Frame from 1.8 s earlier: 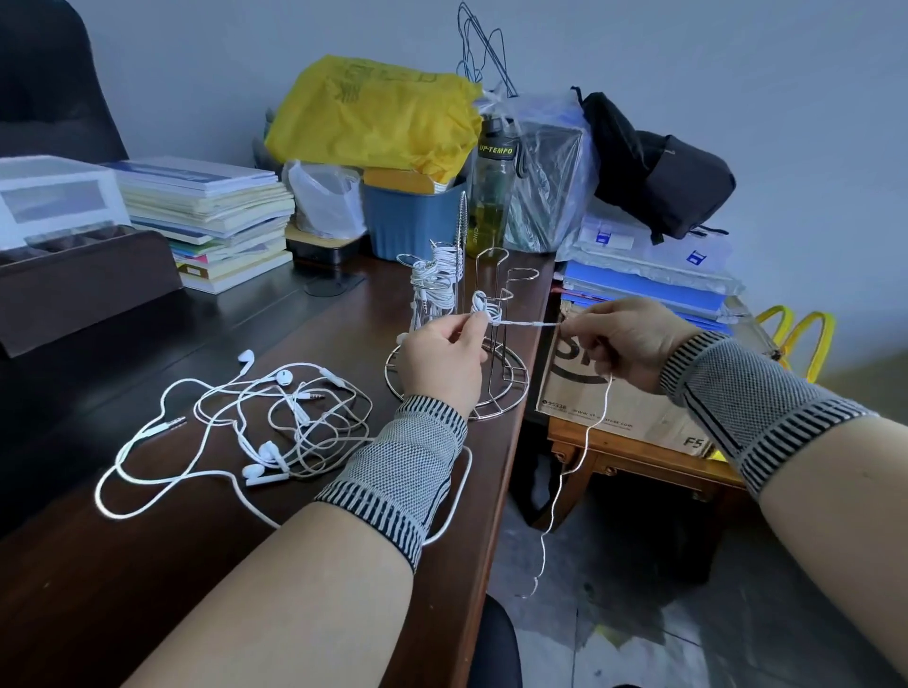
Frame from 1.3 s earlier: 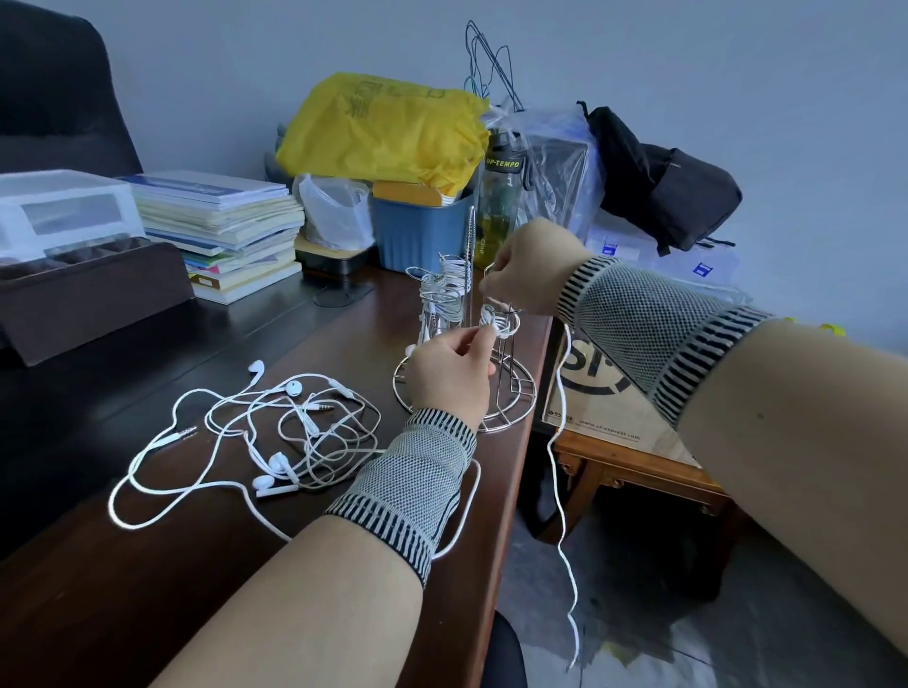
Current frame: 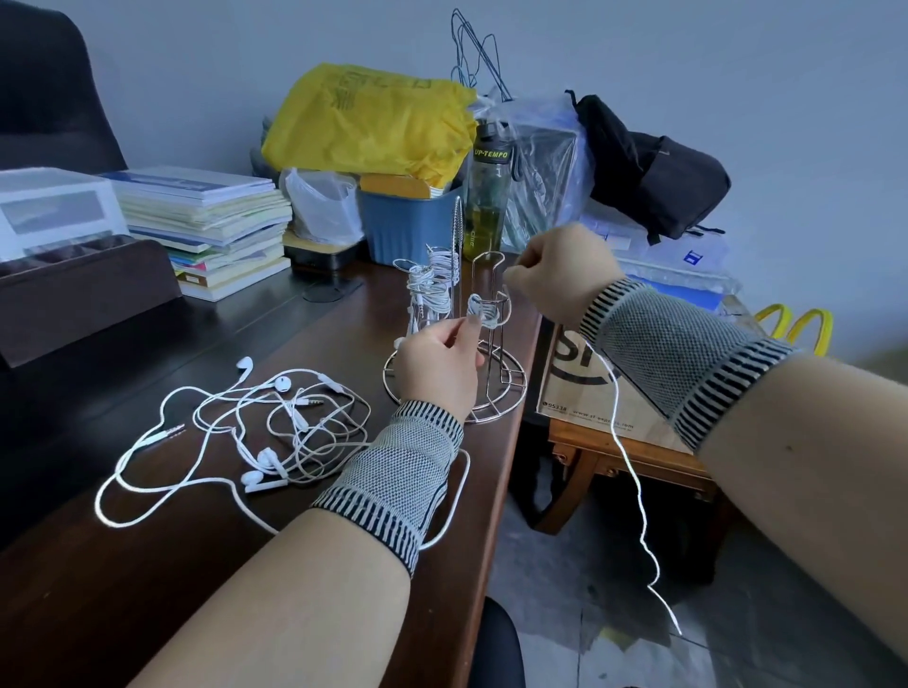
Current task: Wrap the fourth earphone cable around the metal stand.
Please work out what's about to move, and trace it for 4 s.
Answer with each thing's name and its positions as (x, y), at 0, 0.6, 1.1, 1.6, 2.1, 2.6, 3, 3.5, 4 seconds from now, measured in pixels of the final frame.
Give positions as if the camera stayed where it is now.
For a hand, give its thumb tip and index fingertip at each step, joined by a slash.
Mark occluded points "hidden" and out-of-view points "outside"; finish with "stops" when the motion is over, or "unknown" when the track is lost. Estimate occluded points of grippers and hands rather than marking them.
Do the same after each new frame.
white wired earphones: (490, 308) (480, 326) (490, 313) (486, 312) (476, 312) (487, 310) (484, 310) (533, 454) (480, 313)
left hand: (473, 311)/(483, 332) (466, 324)/(482, 347) (471, 311)/(485, 352) (474, 309)/(487, 334) (471, 318)/(483, 337) (472, 310)/(483, 351) (476, 304)/(483, 341) (458, 346)/(468, 369) (470, 315)/(478, 343)
right hand: (511, 266)/(520, 283) (484, 332)/(492, 330) (544, 325)/(543, 335) (474, 270)/(485, 280) (485, 334)/(496, 339) (528, 300)/(542, 328) (480, 273)/(499, 281) (459, 291)/(474, 294) (495, 329)/(485, 330)

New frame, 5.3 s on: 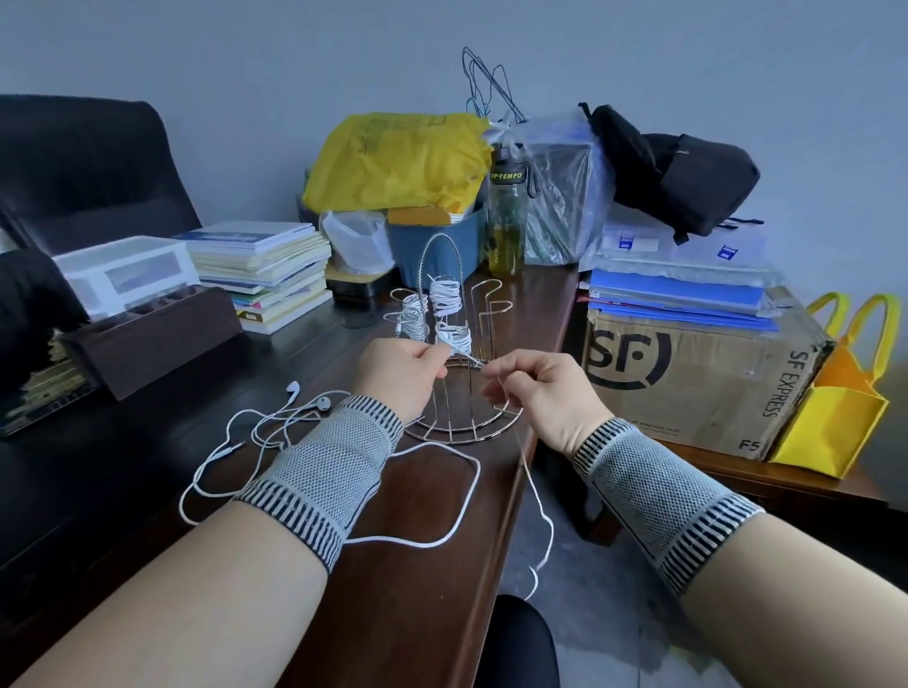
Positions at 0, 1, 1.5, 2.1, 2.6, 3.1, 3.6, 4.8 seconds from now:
white wired earphones: (458, 345) (461, 337) (460, 338) (460, 345) (460, 345) (457, 347) (465, 343) (480, 342)
left hand: (443, 341)/(450, 373) (436, 304)/(423, 344) (423, 321)/(419, 363) (443, 376)/(437, 408) (450, 399)/(426, 426) (427, 381)/(419, 393) (439, 305)/(432, 358) (430, 389)/(440, 397)
right hand: (511, 379)/(484, 377) (495, 316)/(502, 323) (478, 323)/(488, 340) (459, 362)/(473, 348) (472, 345)/(477, 352) (463, 365)/(463, 366) (485, 329)/(482, 343) (466, 364)/(470, 362)

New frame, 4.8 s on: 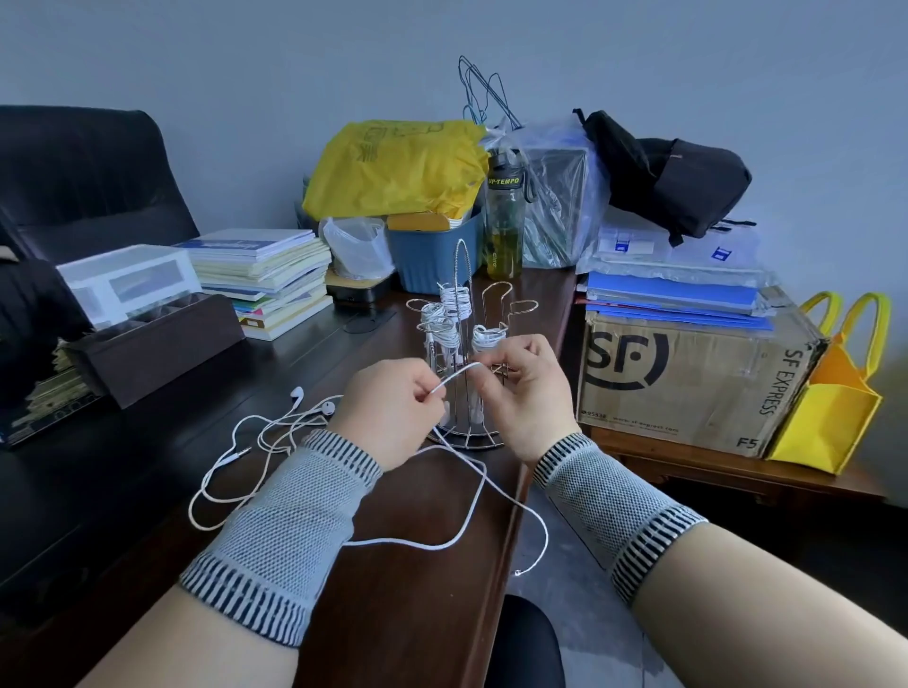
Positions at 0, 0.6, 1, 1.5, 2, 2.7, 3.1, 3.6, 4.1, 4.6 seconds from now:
white wired earphones: (484, 345) (481, 346) (482, 345) (472, 346) (470, 343) (472, 343) (475, 343) (474, 346) (465, 342) (474, 346)
left hand: (435, 391)/(446, 400) (449, 307)/(461, 344) (446, 335)/(449, 380) (460, 376)/(452, 421) (463, 364)/(453, 388) (445, 299)/(453, 329) (440, 300)/(427, 352) (445, 359)/(434, 396) (457, 372)/(459, 383) (468, 324)/(467, 346)
right hand: (471, 367)/(474, 365) (496, 339)/(496, 357) (498, 330)/(497, 350) (491, 363)/(495, 352) (469, 371)/(465, 365) (490, 337)/(488, 352) (501, 329)/(494, 351) (495, 331)/(491, 359) (480, 384)/(454, 357) (483, 345)/(482, 358)

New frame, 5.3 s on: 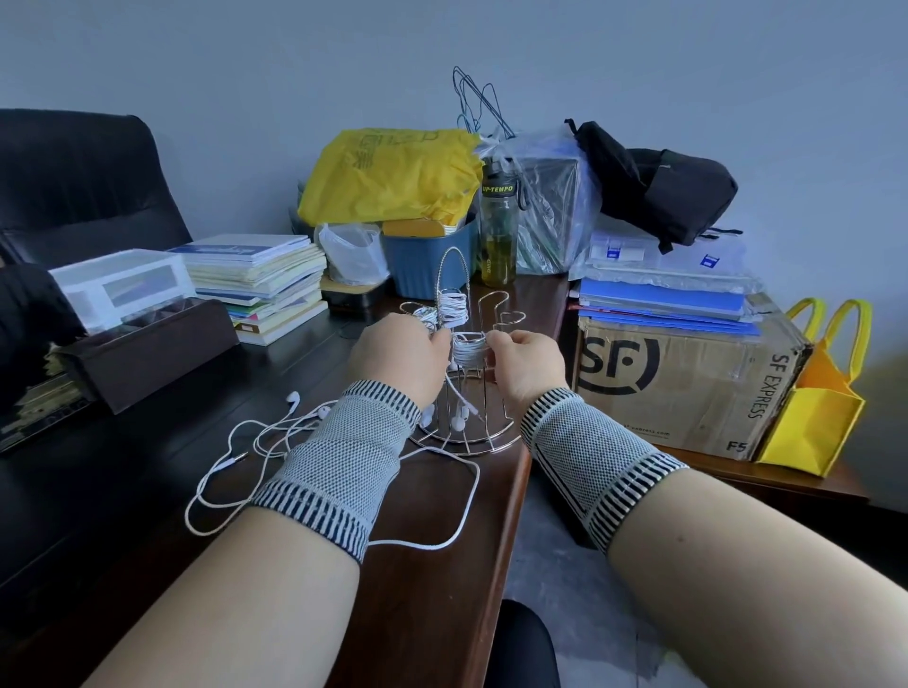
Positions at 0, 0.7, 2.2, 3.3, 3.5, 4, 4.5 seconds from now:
white wired earphones: (470, 352) (469, 352) (468, 355) (465, 356) (466, 359) (461, 370) hidden
metal wire stand: (460, 367) (462, 365) (455, 356) (450, 361) (443, 358) (439, 361) (441, 352)
left hand: (438, 321)/(420, 369) (457, 369)/(453, 383) (464, 360)/(474, 365) (468, 350)/(470, 376) (466, 353)/(469, 378) (467, 369)/(477, 396) (442, 387)/(479, 404)
right hand: (492, 335)/(487, 357) (482, 362)/(487, 359) (493, 359)/(492, 362) (470, 302)/(471, 309) (441, 320)/(451, 322) (451, 330)/(453, 341) (466, 379)/(468, 380)

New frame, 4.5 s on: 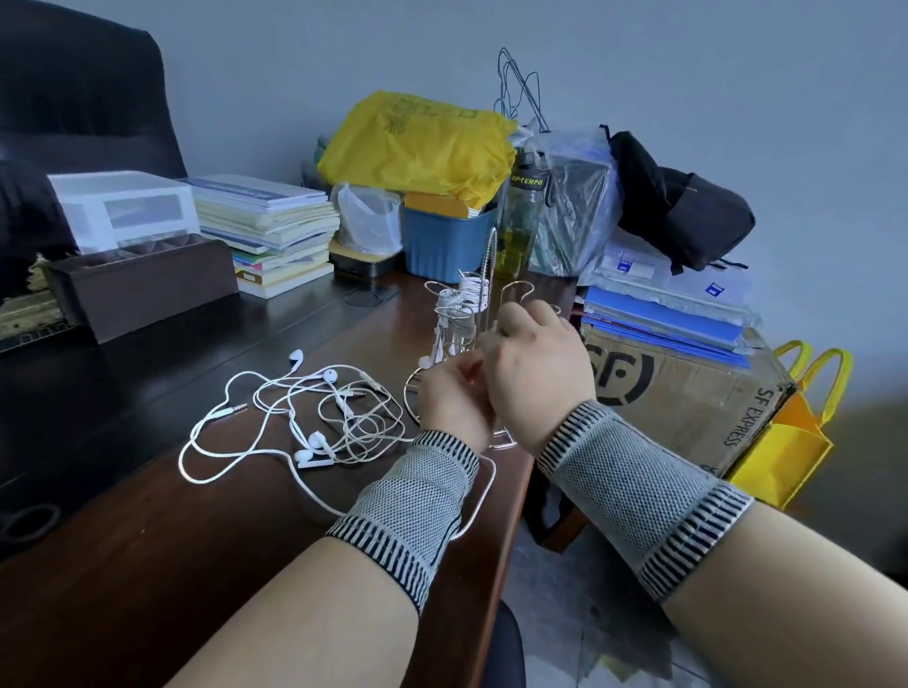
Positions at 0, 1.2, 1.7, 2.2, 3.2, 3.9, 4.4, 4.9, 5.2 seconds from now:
metal wire stand: (471, 331) (485, 334) (485, 335) (502, 297) (496, 369) (498, 369) (494, 370) stops
left hand: (463, 367)/(504, 389) (500, 334)/(515, 364) (495, 335)/(490, 395) (523, 323)/(541, 293) (513, 327)/(515, 332) (511, 327)/(507, 329) (513, 328)/(515, 322) (521, 323)/(522, 320) (514, 322)/(517, 315)
right hand: (494, 362)/(496, 363) (505, 347)/(512, 352) (500, 351)/(505, 346) (510, 343)/(506, 341) (523, 351)/(529, 349) (535, 352)/(537, 349) (519, 349)/(521, 343) (522, 348)/(523, 347) (522, 352)/(521, 351)

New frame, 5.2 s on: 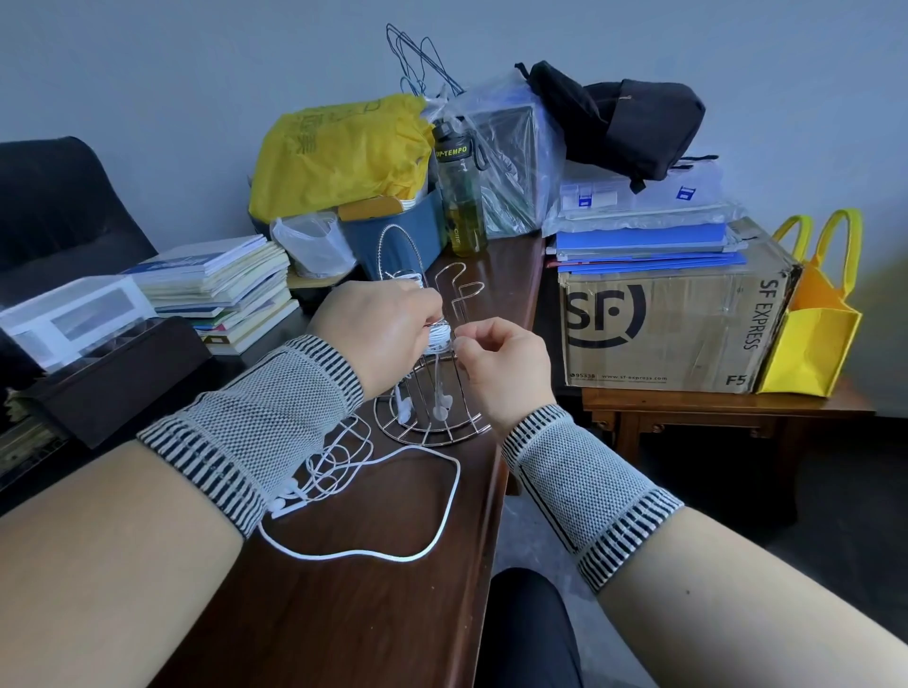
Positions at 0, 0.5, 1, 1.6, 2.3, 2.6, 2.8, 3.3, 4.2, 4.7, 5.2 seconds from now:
white wired earphones: (438, 338) (437, 340) (432, 340) (428, 342) (417, 338) (413, 335) (416, 336) (432, 331) (456, 324) stops
metal wire stand: (427, 367) (426, 369) (423, 367) (417, 368) (410, 369) (407, 365) (405, 367) (419, 356) (431, 366) stops
left hand: (432, 314)/(438, 305) (427, 317)/(430, 315) (424, 316)/(428, 320) (420, 319)/(424, 325) (412, 322)/(417, 313) (386, 327)/(407, 296) (380, 329)/(401, 306) (415, 331)/(417, 305) (428, 322)/(443, 318) (442, 322)/(445, 316) (436, 313)/(452, 323)
right hand: (457, 339)/(451, 341) (453, 352)/(441, 344) (435, 331)/(443, 341) (431, 339)/(435, 344) (415, 333)/(431, 336) (414, 342)/(423, 350) (415, 349)/(417, 363) (434, 351)/(444, 350) (467, 330)/(465, 328) (452, 328)/(453, 324) (447, 337)/(450, 338)

